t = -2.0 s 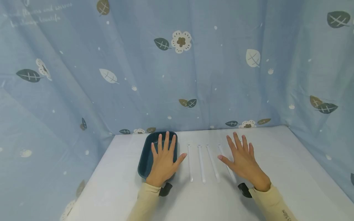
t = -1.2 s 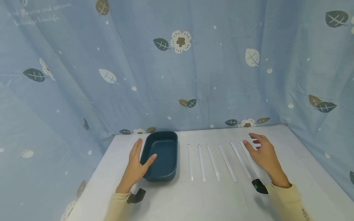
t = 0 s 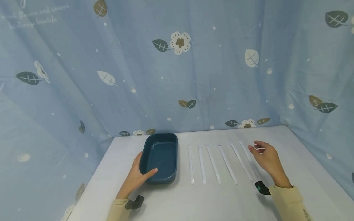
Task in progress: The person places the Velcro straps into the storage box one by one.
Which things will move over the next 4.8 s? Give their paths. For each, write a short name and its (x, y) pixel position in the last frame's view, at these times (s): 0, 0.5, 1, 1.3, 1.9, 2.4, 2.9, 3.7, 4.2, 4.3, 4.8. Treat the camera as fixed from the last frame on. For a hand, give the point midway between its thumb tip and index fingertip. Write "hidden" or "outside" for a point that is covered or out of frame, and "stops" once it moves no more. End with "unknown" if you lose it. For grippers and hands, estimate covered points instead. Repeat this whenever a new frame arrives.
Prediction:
white Velcro strap: (251, 161) (251, 161) (251, 161) (251, 161) (251, 161) (249, 161) (249, 162) (242, 154) (233, 153) (231, 153) (221, 150)
right hand: (253, 146) (254, 150) (253, 154) (253, 157) (253, 162) (252, 164) (251, 163) (245, 156) (235, 156) (233, 155) (222, 151)

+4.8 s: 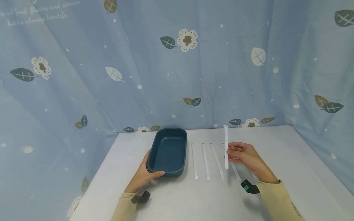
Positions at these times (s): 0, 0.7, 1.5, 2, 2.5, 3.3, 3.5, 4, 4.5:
white Velcro strap: (226, 147) (209, 144) (195, 141) (185, 141) (177, 144) (168, 147) (165, 149) (163, 150) (162, 152)
right hand: (227, 149) (210, 146) (195, 143) (185, 144) (176, 146) (166, 150) (163, 151) (162, 153) (161, 155)

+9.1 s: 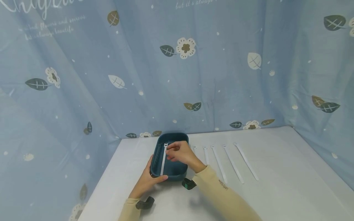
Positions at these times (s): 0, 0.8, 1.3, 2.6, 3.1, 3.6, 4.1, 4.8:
right hand: (164, 152) (194, 140) (219, 135) (248, 137) (249, 142) (249, 145) (248, 150) (246, 153)

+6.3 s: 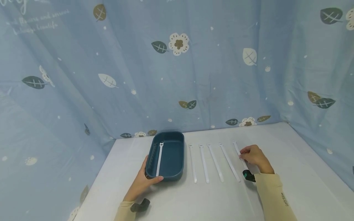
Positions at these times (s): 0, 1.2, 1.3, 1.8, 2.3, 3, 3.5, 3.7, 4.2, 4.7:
white Velcro strap: (242, 158) (237, 156) (236, 156) (232, 154) (228, 153) (221, 151) (211, 149) (206, 149) (198, 148) (190, 146)
right hand: (242, 156) (238, 151) (238, 151) (234, 149) (230, 148) (222, 146) (212, 143) (206, 142) (198, 141) (191, 140)

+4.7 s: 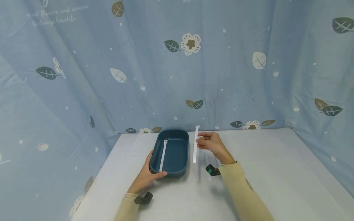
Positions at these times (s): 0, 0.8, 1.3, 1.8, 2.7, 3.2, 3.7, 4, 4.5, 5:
white Velcro strap: (196, 144) (186, 144) (180, 145) (175, 146) (170, 148) (170, 148) (168, 149) (168, 149) (168, 151) (167, 152)
right hand: (197, 139) (186, 138) (180, 140) (175, 141) (170, 143) (169, 144) (168, 145) (168, 146) (167, 147) (167, 148)

